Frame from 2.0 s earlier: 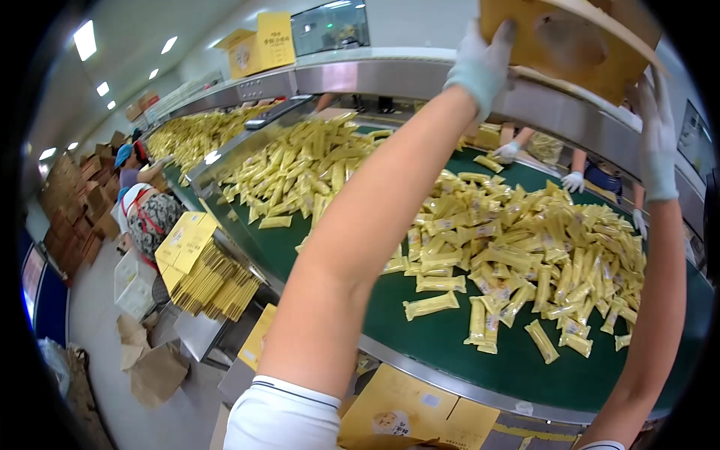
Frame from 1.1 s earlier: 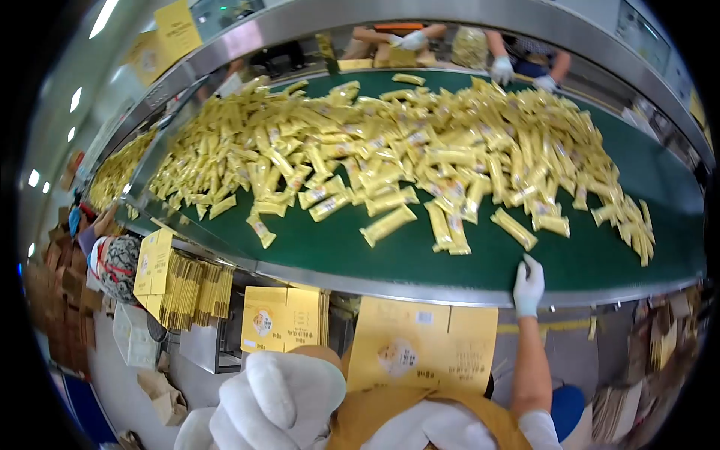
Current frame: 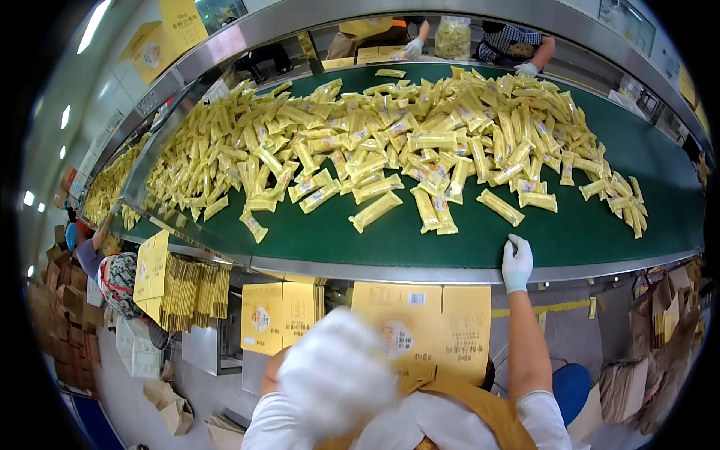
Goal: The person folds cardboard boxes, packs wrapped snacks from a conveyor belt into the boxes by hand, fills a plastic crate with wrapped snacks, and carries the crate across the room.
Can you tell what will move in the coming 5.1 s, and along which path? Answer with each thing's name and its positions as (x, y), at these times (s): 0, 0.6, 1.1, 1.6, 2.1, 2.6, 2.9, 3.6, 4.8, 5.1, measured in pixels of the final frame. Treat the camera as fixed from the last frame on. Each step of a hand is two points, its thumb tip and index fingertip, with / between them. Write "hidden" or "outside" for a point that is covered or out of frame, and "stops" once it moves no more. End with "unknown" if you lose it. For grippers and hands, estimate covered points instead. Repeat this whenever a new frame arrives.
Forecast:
yellow cardboard snack box: (422, 332) (422, 332) (422, 332) (422, 332) (419, 331) (480, 330) (484, 333) (427, 336) (430, 328) (435, 329)
left hand: (356, 405)/(373, 398) (345, 163)/(333, 155) (395, 196)/(389, 173) (379, 248)/(377, 230) (368, 300)/(351, 289) (385, 408)/(418, 404) (404, 411)/(426, 408) (406, 361)/(386, 349) (415, 384)/(439, 314) (426, 381)/(444, 320)
right hand: (510, 242)/(512, 236) (519, 175)/(528, 167) (456, 189)/(468, 179) (472, 238)/(478, 222) (475, 303)/(496, 296) (556, 297)/(556, 276) (547, 305)/(560, 291) (459, 363)/(469, 346) (442, 333)/(479, 284) (446, 327)/(471, 286)

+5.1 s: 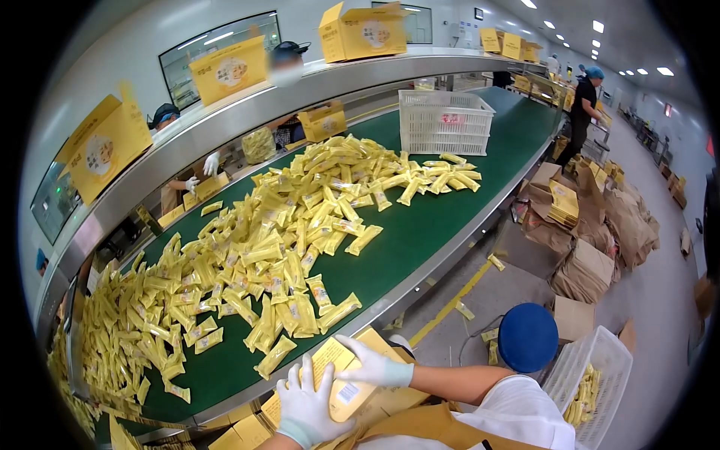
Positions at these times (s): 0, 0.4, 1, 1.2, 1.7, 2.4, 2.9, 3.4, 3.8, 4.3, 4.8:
yellow cardboard snack box: (335, 382) (311, 368) (320, 399) (324, 394) (332, 390) (331, 384) stops
bunch of yellow wrapped snacks: hidden hidden hidden hidden hidden (273, 355) (279, 357) (262, 334) (250, 324) (255, 337) (258, 348)
bunch of yellow wrapped snacks: hidden hidden hidden hidden hidden (327, 316) (341, 312) (322, 280) (300, 315) (322, 310) (293, 319)
left hand: (353, 418)/(326, 371) (271, 394)/(258, 357) (316, 408)/(305, 408) (303, 400)/(296, 403) (306, 406)/(285, 391) (263, 343)/(240, 329) (281, 365)/(274, 349) (275, 342)/(263, 329) (254, 334)/(244, 324) (274, 345)/(251, 323) (272, 362)/(242, 342)
right hand: (338, 376)/(338, 337) (366, 344)/(366, 328) (339, 402)/(330, 356) (342, 396)/(339, 350) (366, 377)/(355, 363) (302, 302)/(302, 285) (346, 321)/(341, 308) (325, 290)/(330, 274) (307, 310)/(297, 312) (331, 329)/(313, 303) (310, 325)/(283, 312)

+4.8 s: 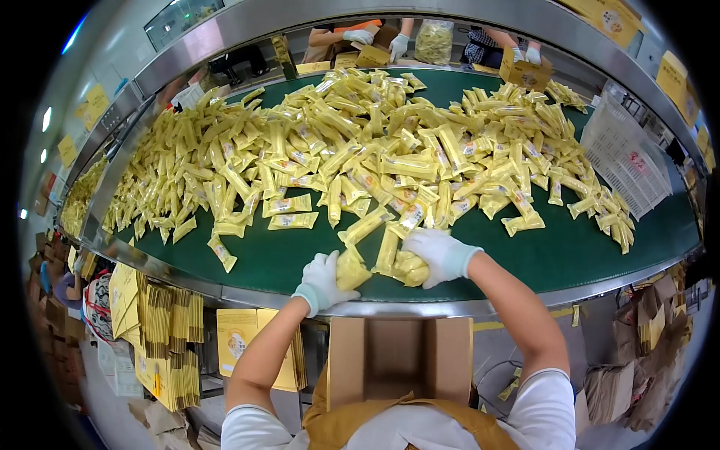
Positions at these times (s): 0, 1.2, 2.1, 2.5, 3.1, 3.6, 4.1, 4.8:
bunch of yellow wrapped snacks: (349, 270) (358, 248) (325, 262) (385, 373) (402, 345) (400, 341) stops
bunch of yellow wrapped snacks: (412, 265) (455, 283) (475, 283) (426, 329) (380, 365) (399, 375) stops
left hand: (355, 294)/(334, 251) (368, 277)/(347, 238) (341, 287)/(301, 236) (382, 425)/(395, 314) (410, 350)/(424, 322) (379, 368)/(408, 351) (427, 225)/(421, 192) (337, 253)/(327, 230)
right hand: (425, 284)/(405, 250) (462, 310)/(453, 273) (460, 315)/(487, 248) (400, 389)/(388, 363) (393, 389)/(390, 378) (431, 356)/(418, 354) (429, 204)/(446, 181) (471, 278)/(470, 252)

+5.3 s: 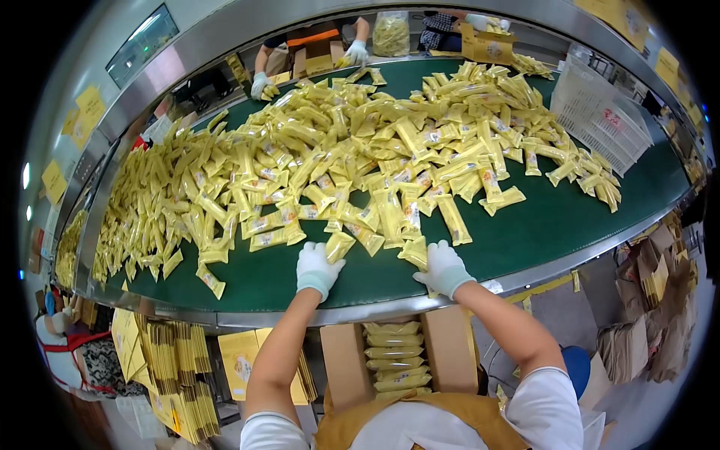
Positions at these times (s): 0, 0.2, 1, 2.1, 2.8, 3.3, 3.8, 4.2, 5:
bunch of yellow wrapped snacks: (336, 247) (301, 226) (312, 249) (269, 249) (259, 279) (398, 361) (409, 352) (403, 343) (393, 336)
bunch of yellow wrapped snacks: (416, 254) (440, 215) (453, 235) (428, 219) (456, 265) (391, 396) (389, 395) (391, 393) (400, 377)
left hand: (341, 264)/(324, 251) (313, 237)/(296, 229) (322, 266)/(306, 235) (267, 273)/(261, 234) (271, 286)/(256, 261) (412, 400)/(401, 321) (405, 359)/(411, 324) (398, 369)/(409, 324) (378, 273)/(365, 231)
right hand: (418, 276)/(432, 256) (441, 236)/(456, 222) (452, 260)/(467, 220) (414, 227)/(423, 205) (454, 303)/(457, 252) (386, 392)/(372, 375) (394, 400)/(376, 379) (408, 397)/(384, 391) (409, 257)/(394, 225)

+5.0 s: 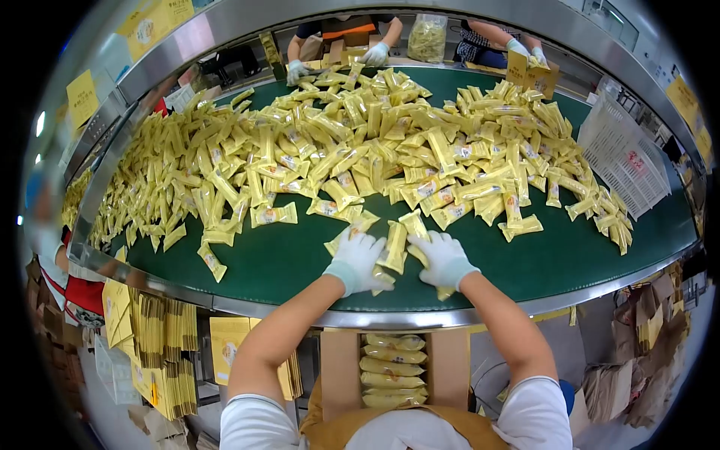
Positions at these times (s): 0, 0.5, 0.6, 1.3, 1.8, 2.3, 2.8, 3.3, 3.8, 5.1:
yellow cardboard snack box: (394, 369) (394, 369) (394, 369) (394, 369) (394, 369) (394, 369) (394, 369) (403, 386) (450, 305) hidden
stack of flat yellow boxes: hidden hidden hidden hidden hidden hidden hidden hidden (396, 402) (394, 378)
bunch of yellow wrapped snacks: (358, 261) (355, 282) (354, 289) (346, 271) (344, 285) (394, 330) (392, 361) (412, 374) (412, 374) hidden
bunch of yellow wrapped snacks: (433, 264) (452, 241) (426, 235) (394, 230) (436, 263) (378, 414) (406, 433) (406, 433) (406, 433) hidden
left hand: (389, 283)/(382, 237) (343, 282)/(350, 266) (341, 290)/(354, 276) (339, 284)/(333, 265) (342, 299)/(335, 266) (375, 366)/(364, 304) (405, 418)/(416, 383) (311, 377)/(310, 365) (419, 354)/(380, 313) (335, 364)/(323, 353)
right hand: (423, 271)/(412, 236) (441, 246)/(455, 221) (421, 239)/(437, 220) (408, 245)/(412, 230) (447, 278)/(448, 243) (399, 414)/(383, 398) (436, 400)/(440, 389) (441, 357)/(439, 347) (522, 303)/(518, 295) (467, 354)/(473, 346)

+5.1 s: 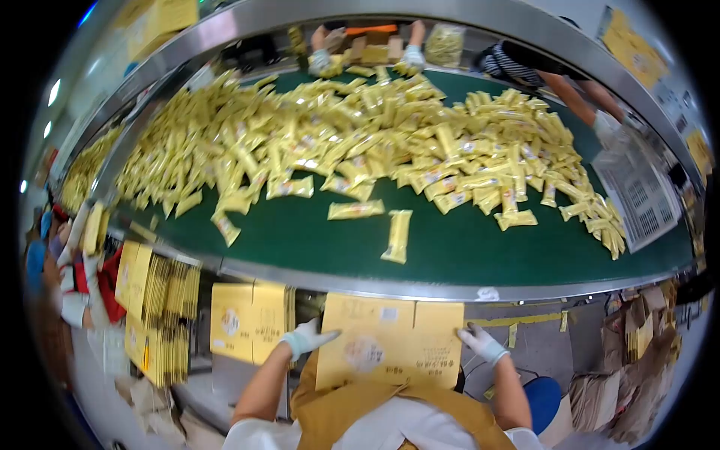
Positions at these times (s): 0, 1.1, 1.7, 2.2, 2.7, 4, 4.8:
stack of flat yellow boxes: (390, 343) (241, 318) hidden hidden hidden hidden hidden
white plastic crate: (636, 189) (636, 189) (636, 189) (598, 170) (591, 168) (594, 173) (588, 171)
left hand: (334, 330)/(323, 321) (226, 319)/(209, 307) (317, 180)/(306, 168) (395, 144)/(383, 137) (449, 118)/(439, 112) (481, 155)/(489, 146) (556, 128)/(549, 121)
right hand: (459, 331)/(466, 327) (282, 330)/(288, 328) (624, 133)/(637, 137) (611, 119)/(618, 119) (608, 125)/(612, 131) (612, 119)/(617, 124) (626, 130)/(624, 134)

